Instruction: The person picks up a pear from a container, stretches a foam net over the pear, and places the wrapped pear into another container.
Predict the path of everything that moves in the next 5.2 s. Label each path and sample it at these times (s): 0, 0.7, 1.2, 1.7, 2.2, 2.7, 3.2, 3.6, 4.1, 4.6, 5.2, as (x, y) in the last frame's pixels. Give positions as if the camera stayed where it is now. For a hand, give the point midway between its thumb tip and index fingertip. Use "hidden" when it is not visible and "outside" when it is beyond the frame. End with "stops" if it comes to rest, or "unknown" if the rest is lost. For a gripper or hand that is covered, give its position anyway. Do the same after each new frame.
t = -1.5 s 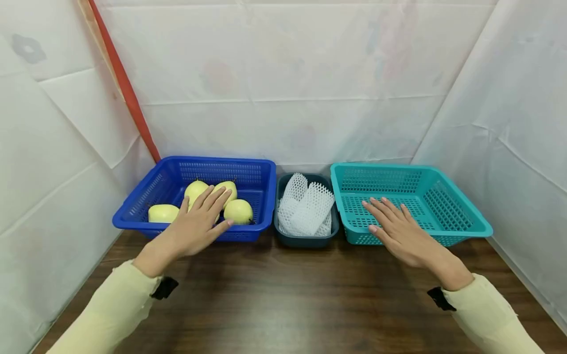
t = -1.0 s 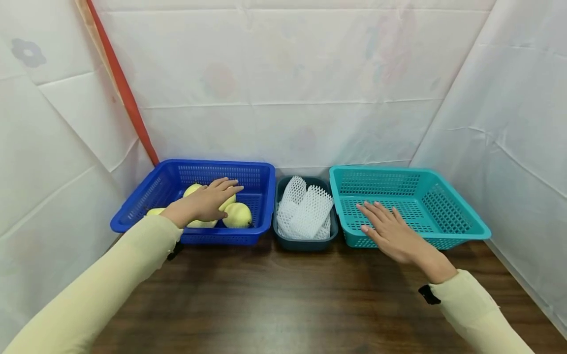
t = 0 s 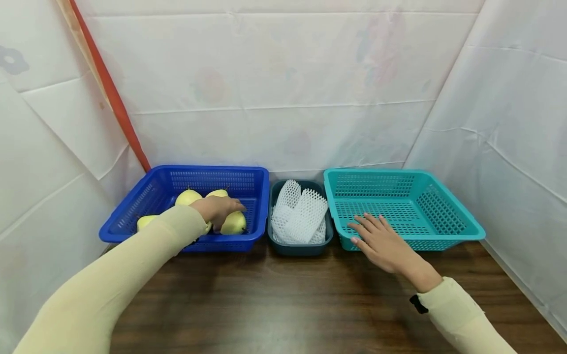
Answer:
yellow pear: (232, 223) (234, 223) (232, 218) (231, 207) (247, 206) (278, 224) (293, 236) (296, 247) (296, 262) (296, 269) (295, 272)
left hand: (223, 223) (225, 225) (225, 218) (224, 210) (240, 206) (271, 222) (287, 236) (293, 249) (293, 265) (293, 272) (291, 275)
right hand: (343, 233) (350, 244) (350, 244) (347, 239) (326, 223) (286, 227) (288, 236) (292, 248) (292, 264) (291, 270) (291, 273)

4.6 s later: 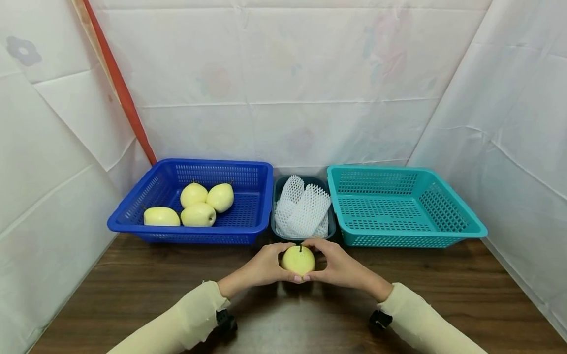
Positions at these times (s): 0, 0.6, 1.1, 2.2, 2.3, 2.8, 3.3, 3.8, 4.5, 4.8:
white foam net: (309, 210) (309, 210) (309, 210) (309, 210) (309, 210) (306, 211) (307, 213) (307, 213) (295, 210) (290, 205)
right hand: (294, 264) (293, 267) (293, 268) (299, 202) (298, 197) (303, 183) (304, 190) (306, 195) (297, 190) (298, 189)

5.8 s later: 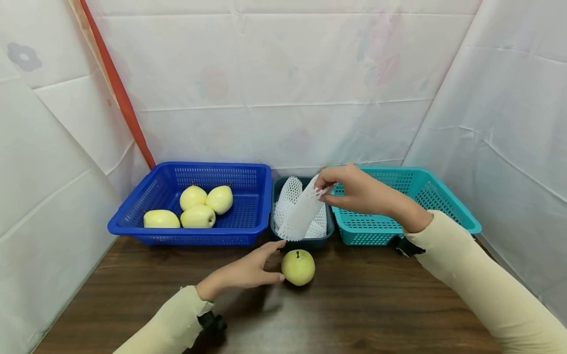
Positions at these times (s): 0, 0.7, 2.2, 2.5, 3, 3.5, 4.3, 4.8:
white foam net: (302, 209) (300, 223) (310, 220) (302, 226) (301, 226) (295, 256) (296, 254) (297, 263)
left hand: (277, 257) (281, 236) (291, 225) (288, 228) (284, 225) (281, 231) (278, 246) (276, 255)
right hand: (312, 199) (315, 217) (294, 227) (297, 225) (306, 219) (296, 233) (299, 244) (300, 252)

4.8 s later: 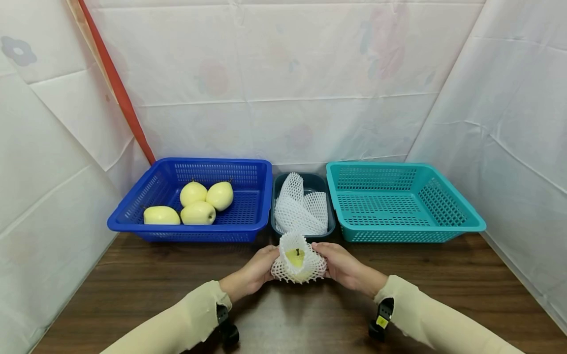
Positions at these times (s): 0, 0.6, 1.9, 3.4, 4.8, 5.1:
yellow pear: (299, 264) (300, 264) (305, 245) (295, 251) (309, 246) (322, 214)
white foam net: (298, 261) (301, 264) (304, 241) (295, 253) (309, 247) (323, 214)
left hand: (277, 252) (276, 252) (284, 239) (279, 239) (297, 240) (292, 232)
right hand: (301, 249) (304, 253) (307, 229) (309, 242) (297, 249) (313, 217)

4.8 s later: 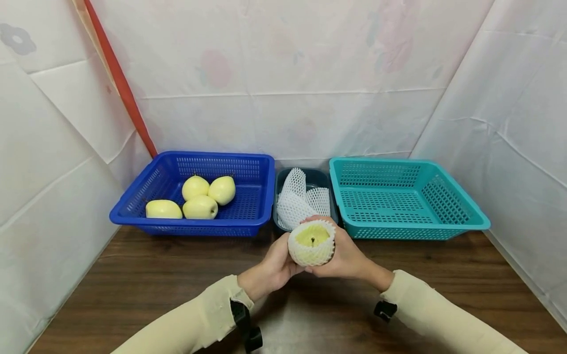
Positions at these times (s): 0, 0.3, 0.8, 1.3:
yellow pear: (312, 243) (326, 211) (351, 172) (358, 161)
white foam net: (312, 244) (326, 211) (348, 171) (355, 160)
left hand: (299, 236) (294, 228) (264, 208) (251, 222)
right hand: (299, 246) (316, 214) (342, 175) (352, 162)

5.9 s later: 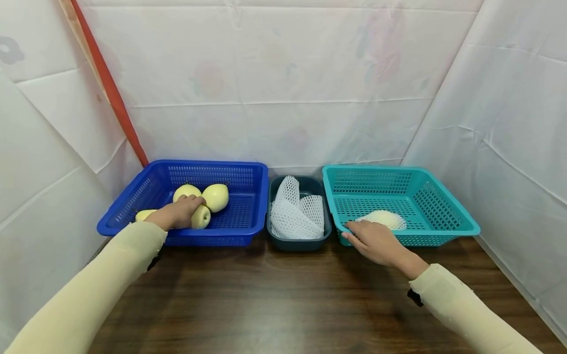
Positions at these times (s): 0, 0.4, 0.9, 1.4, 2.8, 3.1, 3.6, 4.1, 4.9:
yellow pear: (197, 217) (198, 217) (198, 212) (204, 206) (274, 248) (286, 259) (294, 269) (296, 265) (298, 263)
left hand: (190, 217) (191, 218) (192, 212) (200, 205) (273, 246) (285, 257) (293, 264) (294, 272) (293, 259)
right hand: (336, 232) (336, 232) (336, 232) (336, 232) (299, 228) (289, 236) (288, 252) (289, 252) (291, 256)

